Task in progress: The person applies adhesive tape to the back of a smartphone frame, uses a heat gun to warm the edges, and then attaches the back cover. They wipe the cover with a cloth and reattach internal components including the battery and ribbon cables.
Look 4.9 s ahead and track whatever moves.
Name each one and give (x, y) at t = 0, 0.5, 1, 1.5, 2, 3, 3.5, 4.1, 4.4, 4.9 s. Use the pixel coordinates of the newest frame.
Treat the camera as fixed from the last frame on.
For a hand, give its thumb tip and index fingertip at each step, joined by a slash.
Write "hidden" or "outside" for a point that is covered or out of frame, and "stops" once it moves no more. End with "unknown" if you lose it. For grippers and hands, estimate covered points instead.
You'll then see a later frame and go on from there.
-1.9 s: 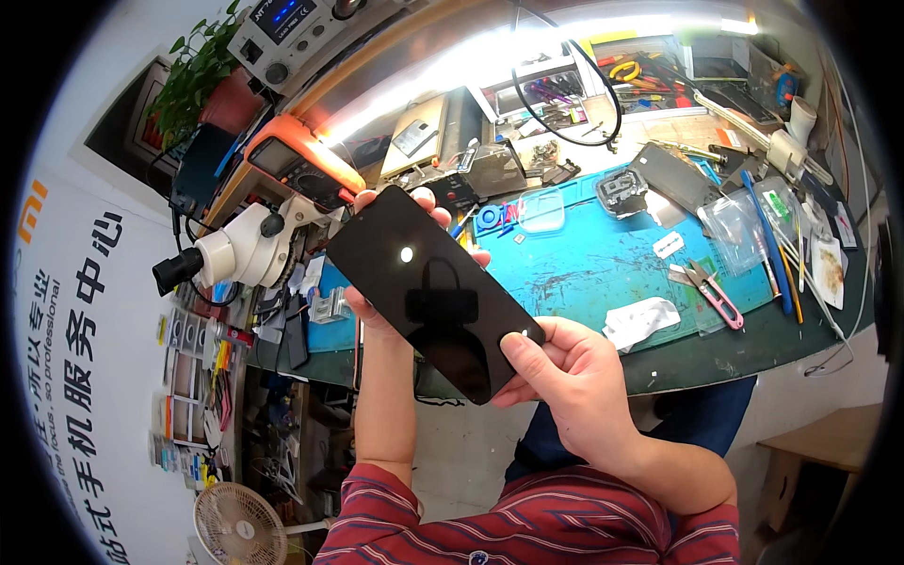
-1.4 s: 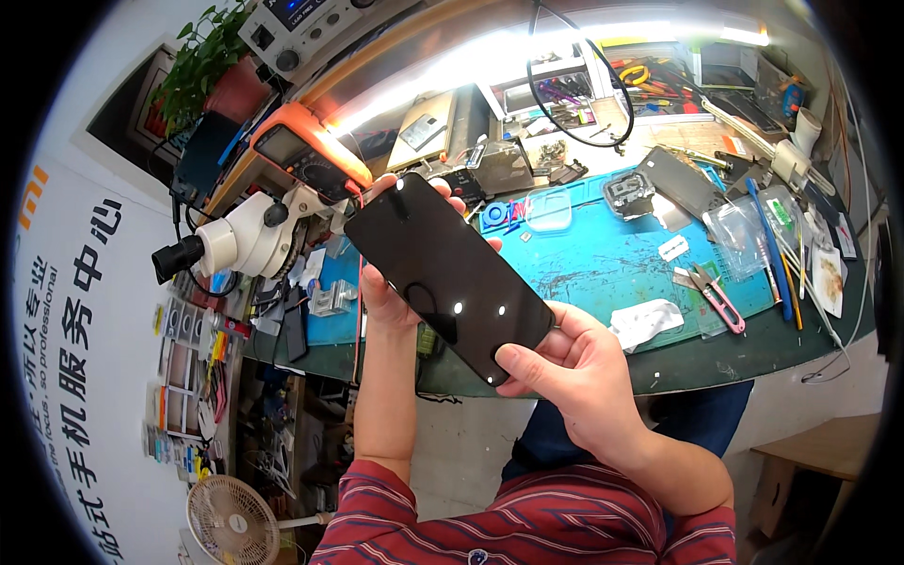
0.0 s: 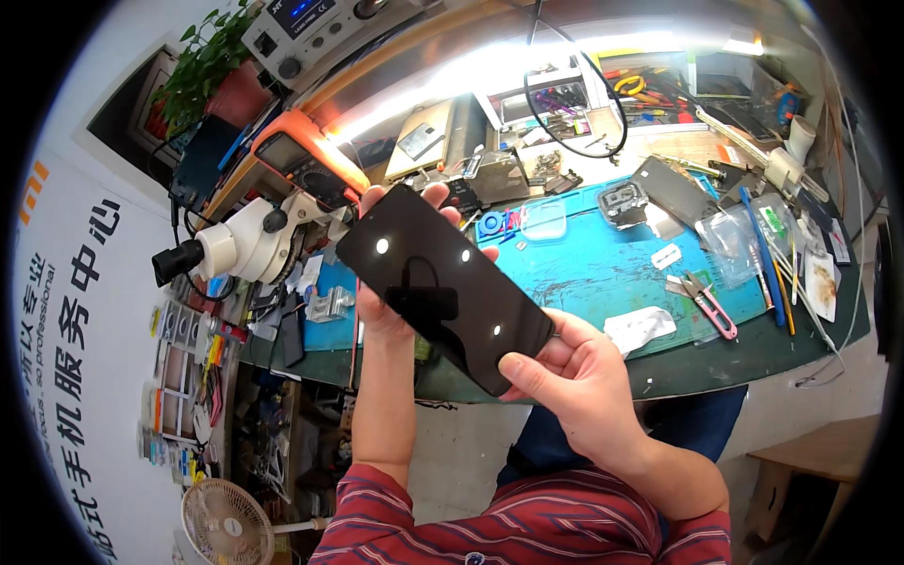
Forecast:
black smartphone with open back: (445, 290) (420, 330) (408, 355) (428, 333) (507, 324) (565, 409) (560, 419) (580, 407) stops
left hand: (364, 306)/(374, 184) (344, 376)/(303, 256) (343, 405)/(278, 304) (360, 377)/(310, 264) (451, 369)/(435, 252) (475, 440)/(517, 351) (470, 451)/(508, 359) (499, 399)/(523, 368) (501, 406)/(519, 383) (500, 404)/(508, 385)
right hand: (509, 361)/(509, 314) (489, 399)/(505, 338) (482, 416)/(496, 367) (496, 400)/(503, 354) (570, 393)/(578, 349) (624, 446)/(638, 395) (620, 452)/(633, 399) (644, 440)/(661, 387) (648, 434)/(666, 379) (649, 436)/(666, 378)

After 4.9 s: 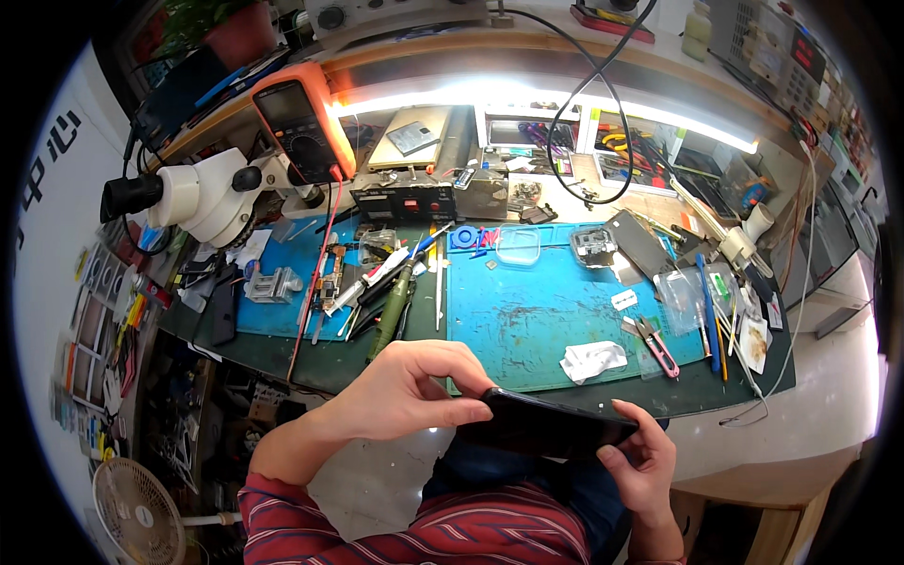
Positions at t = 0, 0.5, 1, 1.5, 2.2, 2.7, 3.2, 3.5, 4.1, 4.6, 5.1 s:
black smartphone with open back: (548, 425) (548, 424) (546, 423) (547, 426) (570, 397) (582, 400) (556, 421) (555, 423) (533, 377) stops
left hand: (480, 415)/(489, 397) (478, 402)/(483, 383) (472, 388)/(475, 369) (506, 374)/(515, 359) (559, 409)/(539, 411) (557, 412)/(548, 384) (544, 392)/(541, 368) (536, 392)/(542, 362) (505, 374)/(513, 355) (500, 374)/(508, 351) (511, 385)/(520, 339)
right hand: (598, 454)/(617, 404) (600, 459)/(613, 412) (595, 448)/(606, 420) (590, 460)/(585, 436) (590, 446)/(587, 426) (587, 449)/(590, 427) (567, 462)/(569, 442) (571, 460)/(573, 441) (580, 393)/(582, 374) (564, 388)/(567, 373) (562, 391)/(566, 376)

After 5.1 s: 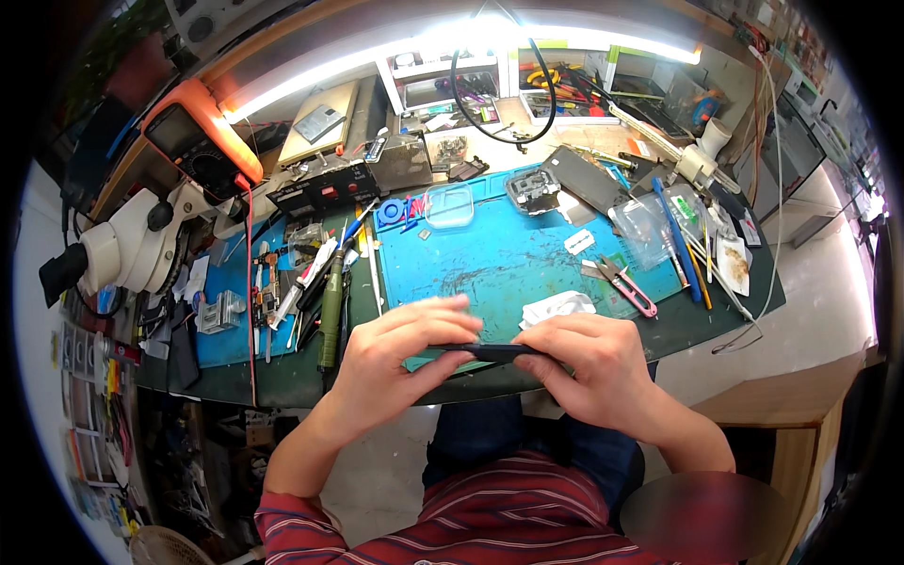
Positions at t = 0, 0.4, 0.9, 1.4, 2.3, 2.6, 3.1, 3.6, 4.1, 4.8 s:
black smartphone with open back: (483, 353) (470, 316) (474, 301) (423, 354) (389, 323) (398, 312) (354, 329) (324, 407) (319, 420) (266, 473)
white cleaning cloth: (557, 308) (557, 308) (557, 308) (557, 308) (537, 306) (545, 301) stops
stained white wipe: (733, 264) (733, 264) (733, 264) (733, 264) (733, 264) (731, 260) (710, 232) (465, 289) stops
left hand: (467, 365)/(463, 314) (454, 337)/(449, 289) (478, 358)/(468, 309) (459, 402)/(460, 333) (428, 341)/(416, 293) (438, 333)/(414, 281) (395, 343)/(369, 293) (368, 420)/(334, 361) (357, 435)/(322, 381) (294, 473)/(263, 442)
right hand: (526, 360)/(526, 343) (509, 352)/(498, 328) (501, 333)/(488, 320) (482, 383)/(471, 348) (565, 289)/(567, 283) (728, 239)/(728, 228) (703, 227)/(708, 221) (528, 269)/(527, 262) (477, 241)/(489, 243) (199, 363)/(182, 344)

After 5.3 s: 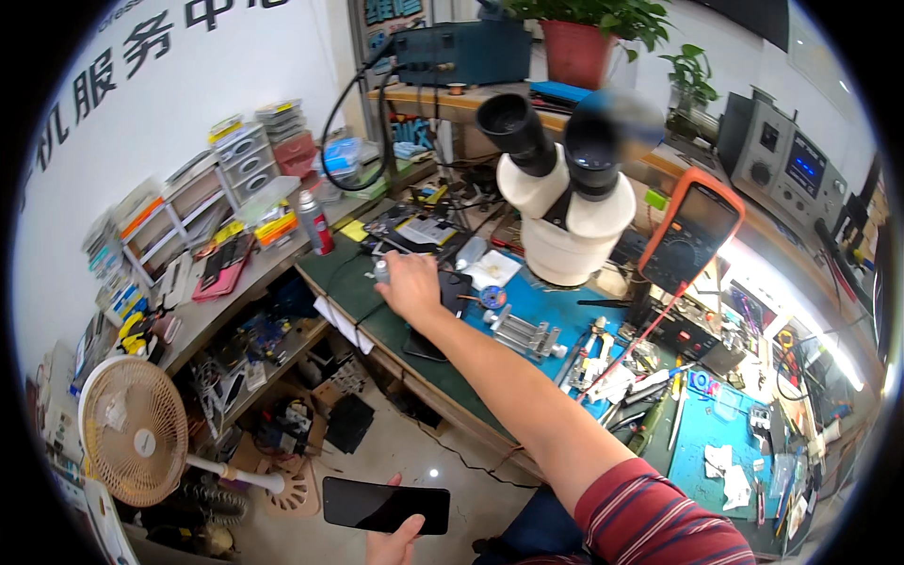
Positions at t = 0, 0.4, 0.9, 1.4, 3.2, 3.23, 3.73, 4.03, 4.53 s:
black smartphone with open back: (386, 506) (495, 486) (633, 448) (641, 442) (664, 453) (663, 452) (673, 442) (667, 449) (660, 448)
stained white wipe: (718, 460) (718, 460) (718, 460) (718, 460) (709, 461) (707, 462) (671, 516) (723, 481) (688, 503)
small translucent squeeze bottle: (384, 271) (731, 422) (749, 424) (759, 425) (738, 420) stops
left hand: (419, 517)/(390, 479) (530, 515)/(518, 457) (660, 469)/(652, 419) (664, 463)/(657, 417) (683, 466)/(677, 433) (682, 465)/(676, 432) (689, 453)/(689, 433) (688, 463)/(679, 424) (680, 464)/(671, 419)
right hand: (378, 287)/(390, 262) (701, 441)/(713, 404) (738, 461)/(738, 438) (739, 439)/(751, 415) (710, 482)/(722, 462) (708, 484)/(721, 464) (682, 521)/(687, 506) (728, 488)/(731, 470) (700, 508)/(708, 494)

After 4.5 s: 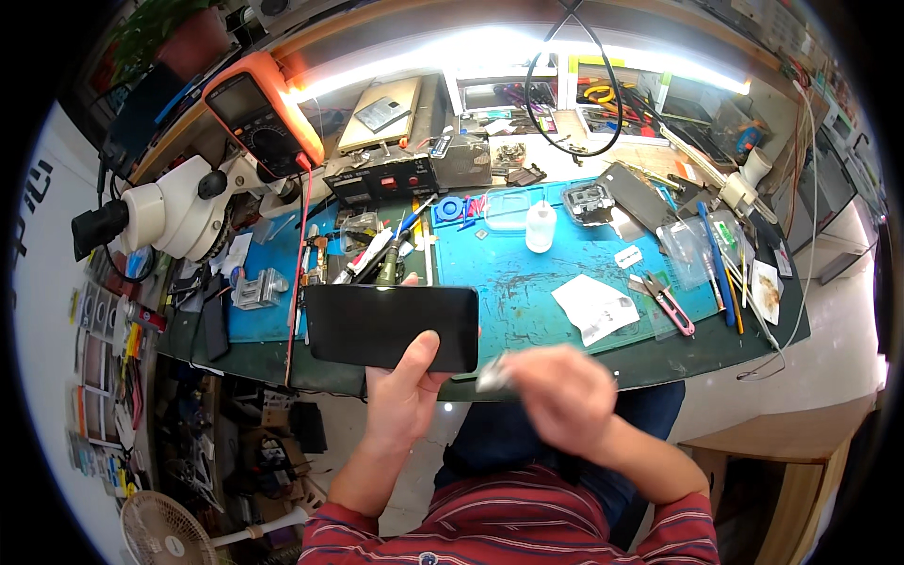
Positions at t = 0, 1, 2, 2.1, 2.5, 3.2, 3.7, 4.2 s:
black smartphone with open back: (391, 328) (417, 341) (406, 360) (407, 358) (399, 351) (524, 347) (553, 329) (547, 323)
stained white wipe: (494, 374) (500, 348) (516, 282) (520, 285) (673, 239) hidden hidden hidden
left hand: (426, 336)/(406, 283) (441, 360)/(453, 306) (443, 403)/(437, 326) (444, 401)/(436, 323) (444, 392)/(420, 309) (471, 336)/(507, 271) (552, 345)/(567, 259) (531, 334)/(531, 318)
right hand: (525, 374)/(511, 357) (530, 370)/(518, 349) (547, 286)/(540, 270) (551, 284)/(550, 273) (644, 280)/(639, 240) (619, 279)/(589, 284) (585, 322)/(557, 298) (593, 300)/(595, 266)

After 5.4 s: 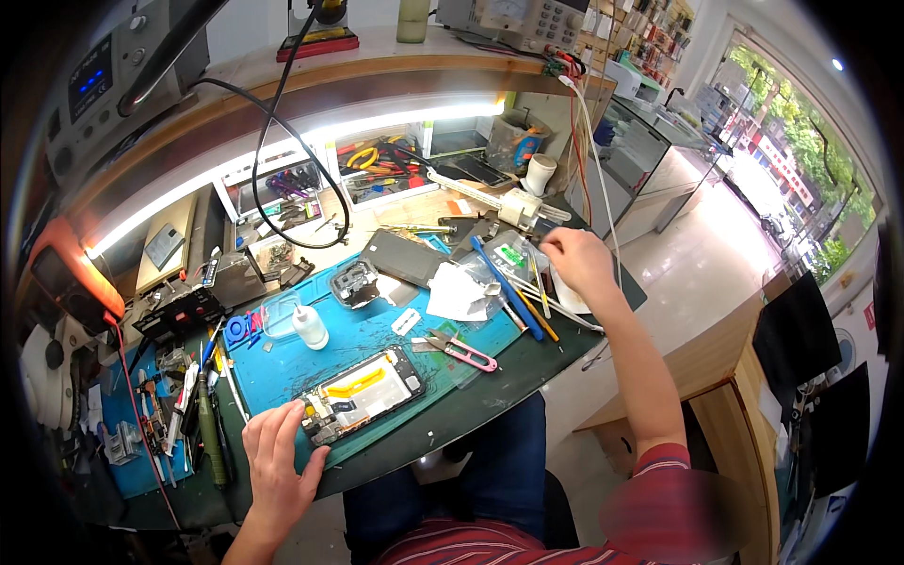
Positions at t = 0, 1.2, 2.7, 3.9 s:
black phone screen panel: hidden (502, 174) (458, 237) (458, 237)
clear plastic bag with green label: (510, 257) (510, 257) (526, 270) (530, 247)
left hand: (322, 454)/(298, 409) (310, 448)/(289, 408) (304, 448)/(285, 407) (297, 446)/(279, 405)
right hand: (543, 245)/(547, 242) (548, 150)/(535, 149) (563, 275)/(559, 272) (622, 192)/(609, 217)

